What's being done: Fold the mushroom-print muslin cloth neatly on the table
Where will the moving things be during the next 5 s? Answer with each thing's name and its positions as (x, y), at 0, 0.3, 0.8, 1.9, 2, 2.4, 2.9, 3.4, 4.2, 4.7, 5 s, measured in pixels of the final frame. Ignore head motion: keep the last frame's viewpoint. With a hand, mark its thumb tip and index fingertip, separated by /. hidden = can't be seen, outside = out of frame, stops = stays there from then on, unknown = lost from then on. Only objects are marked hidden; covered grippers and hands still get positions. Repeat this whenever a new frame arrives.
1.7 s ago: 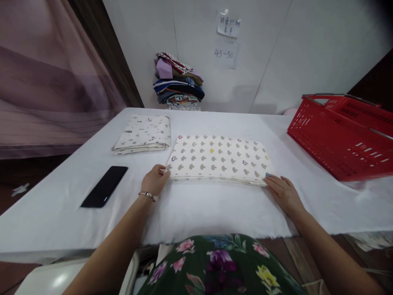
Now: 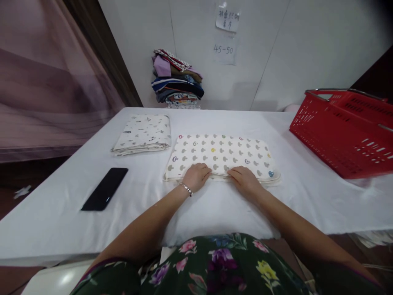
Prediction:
left hand: (210, 173)/(211, 173) (212, 177)/(215, 178) (217, 176)/(217, 178) (216, 176)/(217, 178) (215, 175)/(216, 177) (216, 176)/(216, 178) (216, 177)/(217, 177) (217, 179)/(219, 180) (220, 177)/(223, 178) (220, 176)/(223, 175) (217, 177)/(224, 174)
right hand: (231, 177)/(227, 174) (230, 175)/(227, 174) (229, 175)/(225, 173) (230, 177)/(225, 173) (230, 178)/(225, 174) (229, 178)/(226, 177) (228, 178)/(226, 177) (228, 179)/(227, 181) (228, 178)/(226, 177) (262, 182)/(255, 176) (275, 183)/(266, 176)

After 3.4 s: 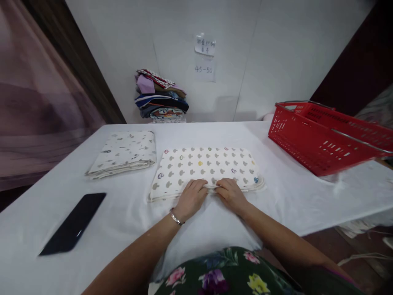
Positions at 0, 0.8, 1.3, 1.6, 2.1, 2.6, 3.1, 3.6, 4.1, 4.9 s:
left hand: (207, 193)/(208, 193) (209, 190)/(212, 190) (209, 189)/(212, 187) (206, 190)/(213, 187) (204, 192)/(213, 186) (207, 195)/(209, 196) stops
right hand: (217, 191)/(217, 193) (217, 190)/(216, 190) (250, 190)/(243, 184) (262, 189)/(254, 183) (231, 166)/(226, 158) (206, 159)/(206, 151) (175, 163)/(172, 153) (161, 162)/(162, 153) (154, 172)/(156, 162) (155, 199)/(159, 195)

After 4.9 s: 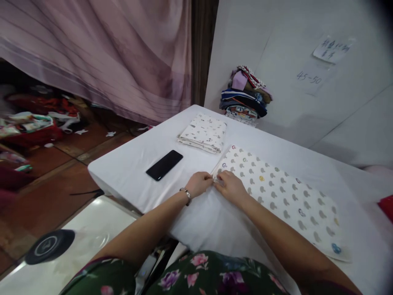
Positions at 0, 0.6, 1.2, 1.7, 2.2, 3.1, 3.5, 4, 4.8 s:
mushroom-print muslin cloth: (269, 192) (268, 190) (266, 188) (266, 188) (265, 185) (260, 184) stops
left hand: (211, 179)/(212, 181) (211, 174)/(211, 178) (213, 174)/(209, 181) (209, 176)/(207, 178) (210, 172)/(208, 169) (235, 172)/(232, 161) (245, 159)/(240, 148) (249, 157)/(243, 149) (323, 245)/(318, 242)
right hand: (215, 183)/(218, 181) (216, 177)/(217, 178) (216, 181)/(211, 182) (217, 167)/(221, 157) (236, 167)/(240, 155) (308, 193)/(318, 190) (308, 191)/(318, 187) (364, 224)/(357, 219) (345, 257)/(342, 249)

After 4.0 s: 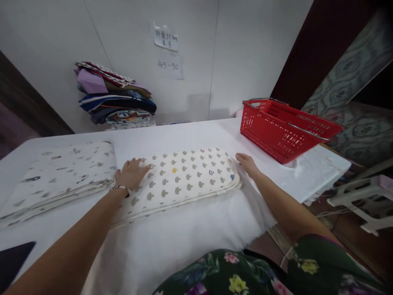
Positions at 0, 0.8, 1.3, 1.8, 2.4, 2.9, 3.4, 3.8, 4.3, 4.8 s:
left hand: (151, 166)/(144, 160) (228, 186)/(227, 186) (231, 183)/(229, 188) (232, 186)/(231, 186) (232, 187)/(230, 187) (229, 185)/(229, 186) (230, 187)/(230, 186) (230, 189)/(231, 186) (240, 197)/(238, 181) (240, 197)/(238, 183)
right hand: (236, 155)/(235, 153) (240, 180)/(239, 176) (244, 180)/(242, 179) (237, 184)/(237, 188) (239, 182)/(239, 187) (240, 181)/(241, 183) (236, 178)/(239, 180) (241, 177)/(243, 179) (240, 175)/(240, 177) (238, 171)/(238, 172)

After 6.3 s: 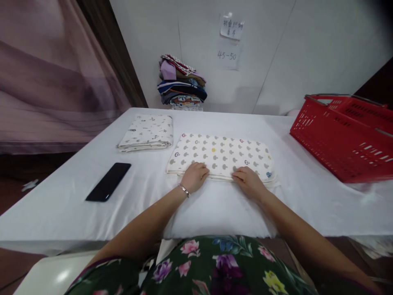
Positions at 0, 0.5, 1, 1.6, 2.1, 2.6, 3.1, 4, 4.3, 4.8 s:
left hand: (208, 173)/(209, 174) (208, 177)/(209, 176) (208, 175)/(208, 175) (207, 174)/(207, 176) (207, 174)/(207, 174) (197, 173)/(204, 170) (197, 176)/(205, 174) (199, 175)/(200, 178) stops
right hand: (234, 176)/(231, 178) (233, 181)/(230, 178) (231, 179)/(228, 177) (229, 180)/(226, 178) (227, 178)/(224, 178) (228, 178)/(224, 176) (227, 179)/(220, 179) (221, 180)/(219, 179) (216, 177)/(211, 176) (210, 180)/(209, 177)

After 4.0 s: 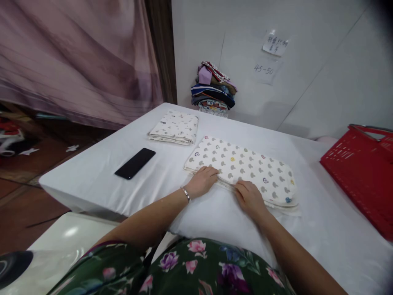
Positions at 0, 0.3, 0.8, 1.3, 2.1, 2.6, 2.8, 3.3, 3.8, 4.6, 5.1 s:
left hand: (215, 179)/(215, 182) (215, 180)/(215, 182) (215, 179)/(216, 181) (216, 179)/(215, 181) (193, 171)/(196, 172) (181, 166)/(182, 167) (187, 165)/(183, 170) (184, 163)/(181, 169) (189, 168)/(191, 167) (185, 169)/(189, 169) (187, 159)/(186, 160)
right hand: (237, 190)/(234, 188) (231, 186)/(226, 184) (226, 187)/(224, 183) (225, 184)/(222, 182) (215, 180)/(214, 178) (213, 180)/(210, 179) (212, 180)/(209, 179) (211, 181)/(207, 177) (201, 172)/(201, 175) (200, 176)/(198, 177) (204, 164)/(201, 169)

